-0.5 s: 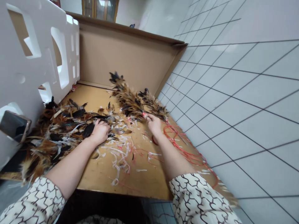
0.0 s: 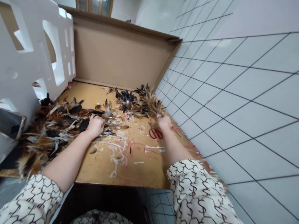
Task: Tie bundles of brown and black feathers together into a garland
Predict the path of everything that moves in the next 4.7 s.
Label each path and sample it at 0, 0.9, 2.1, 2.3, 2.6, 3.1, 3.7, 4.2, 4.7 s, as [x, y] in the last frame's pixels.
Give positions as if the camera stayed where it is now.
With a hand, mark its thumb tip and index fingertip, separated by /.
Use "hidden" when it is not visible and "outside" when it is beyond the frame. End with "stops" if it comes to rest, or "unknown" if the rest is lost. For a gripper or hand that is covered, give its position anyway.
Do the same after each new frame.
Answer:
brown feather garland with black tip: [149, 101] [147, 108] stops
small pale brown feather tuft: hidden [124, 120] [117, 118] [116, 118] [116, 120] [115, 119] [117, 121] [115, 120] [115, 119]
left hand: [103, 123]/[105, 127] [104, 123]/[104, 124] [116, 124]/[114, 125] [115, 125]/[113, 126] [116, 125]/[113, 126] [115, 124]/[112, 125] [115, 126]/[114, 127] [111, 125]/[111, 127] [115, 123]/[111, 125]
right hand: [158, 117]/[158, 116] [123, 122]/[123, 123] [123, 121]/[123, 121] [123, 124]/[121, 123] [122, 128]/[119, 128] [121, 126]/[119, 127] [120, 126]/[119, 127] [120, 125]/[119, 125] [116, 129]/[114, 130]

